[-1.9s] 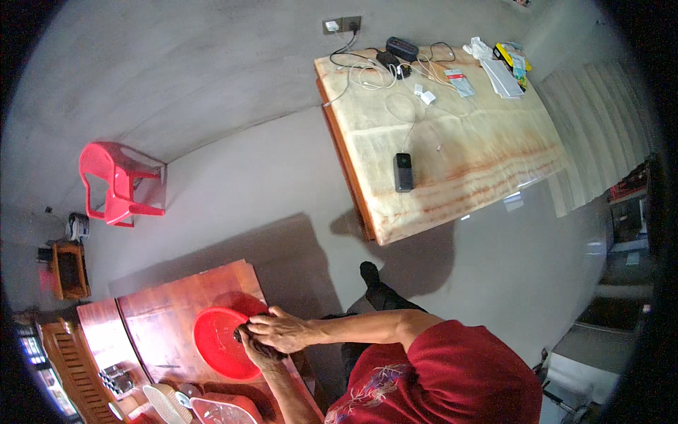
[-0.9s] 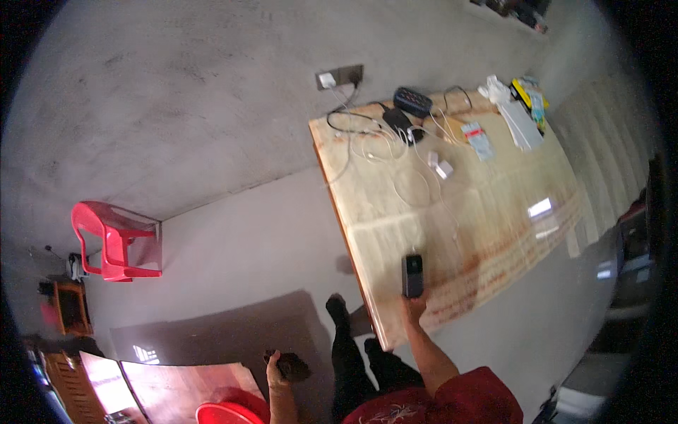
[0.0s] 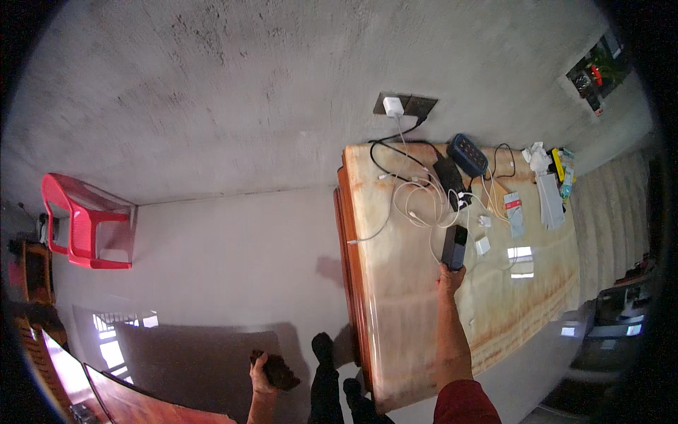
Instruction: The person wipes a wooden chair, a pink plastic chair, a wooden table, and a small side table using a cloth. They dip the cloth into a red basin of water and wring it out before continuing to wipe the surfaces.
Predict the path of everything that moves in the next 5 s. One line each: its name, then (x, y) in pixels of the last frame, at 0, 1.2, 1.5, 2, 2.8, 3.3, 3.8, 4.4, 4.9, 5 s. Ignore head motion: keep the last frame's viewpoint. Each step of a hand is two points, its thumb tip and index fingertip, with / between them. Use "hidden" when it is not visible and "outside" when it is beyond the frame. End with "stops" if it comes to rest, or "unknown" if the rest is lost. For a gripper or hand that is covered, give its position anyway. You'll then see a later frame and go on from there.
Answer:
dark brown cloth: (279, 371) (385, 318) (393, 321) (392, 320) (382, 310) (371, 311) (373, 339) (359, 252) (367, 297) (370, 320)
grey-white charging cable: (383, 225) (383, 225) (395, 219) (427, 178) (432, 181) stops
left hand: (266, 356)/(267, 351) (393, 347)/(393, 340) (393, 341)/(398, 325) (393, 338)/(400, 324) (383, 349)/(370, 328) (380, 336)/(373, 327) (383, 348)/(367, 335) (368, 257)/(362, 246) (373, 318)/(374, 307) (375, 335)/(376, 325)
right hand: (447, 263)/(464, 262) (404, 299)/(405, 286) (383, 238)/(379, 229) (437, 184)/(433, 171) (380, 287)/(376, 273) (380, 325)/(380, 315) (401, 331)/(406, 315) (395, 333)/(405, 313) stops

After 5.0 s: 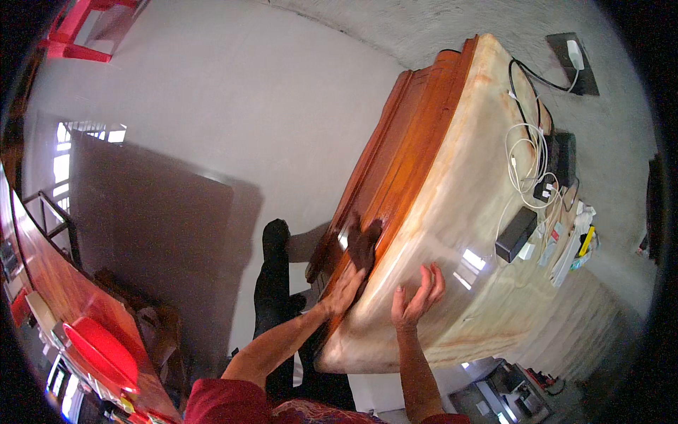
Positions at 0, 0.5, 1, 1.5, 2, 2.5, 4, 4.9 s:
dark brown cloth: (362, 244) (401, 176) (423, 215) (462, 105) (442, 148) (456, 185) (463, 254) (437, 283)
left hand: (360, 268)/(364, 252) (402, 207)/(402, 186) (425, 252)/(447, 224) (469, 119)/(485, 98) (441, 199)/(461, 182) (447, 239)/(477, 225) (368, 298)/(347, 271) (318, 333)/(314, 312)
right hand: (400, 285)/(424, 266) (399, 285)/(421, 267) (394, 282)/(422, 271) (391, 284)/(416, 272) (391, 281)/(418, 270) (407, 287)/(434, 276) (462, 260)/(481, 257) (425, 293)/(446, 283)

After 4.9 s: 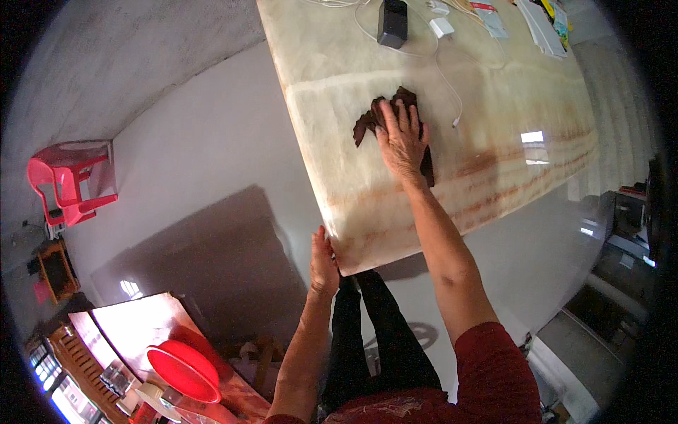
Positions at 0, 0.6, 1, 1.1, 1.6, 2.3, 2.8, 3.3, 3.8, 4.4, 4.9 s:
dark brown cloth: (392, 122) (387, 220) (453, 184) (429, 191) (426, 99) (366, 182) (332, 112) (381, 212) (381, 212) (381, 212) (383, 154)
thin white cable: (447, 79) (447, 79) (447, 79) (447, 79) (447, 79) (447, 79) (447, 79) (447, 79) (504, 55) (470, 44) (470, 44)
left hand: (314, 232)/(323, 228) (318, 231)/(314, 229) (360, 229)/(314, 222) (365, 235)/(313, 223) (366, 243)/(311, 230) (370, 242)/(317, 229) (375, 243)/(319, 230) (366, 241)/(312, 229) (362, 247)/(311, 235) (368, 249)/(315, 235) (363, 244)/(318, 227)
right hand: (378, 133)/(382, 109) (389, 237)/(386, 217) (436, 198)/(444, 178) (417, 211)/(417, 189) (416, 114)/(414, 95) (361, 208)/(345, 189) (320, 139)/(309, 115) (439, 128)/(449, 111) (484, 59)/(484, 61) (402, 91)/(406, 63) (383, 130)/(376, 118)

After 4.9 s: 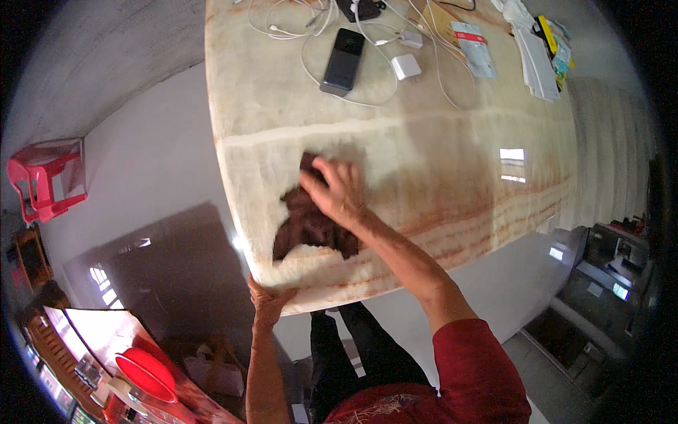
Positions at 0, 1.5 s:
dark brown cloth: (314, 215) (426, 154)
left hand: (295, 289)/(255, 267) (279, 292)/(244, 268)
right hand: (318, 188)/(310, 178) (423, 153)/(429, 131)

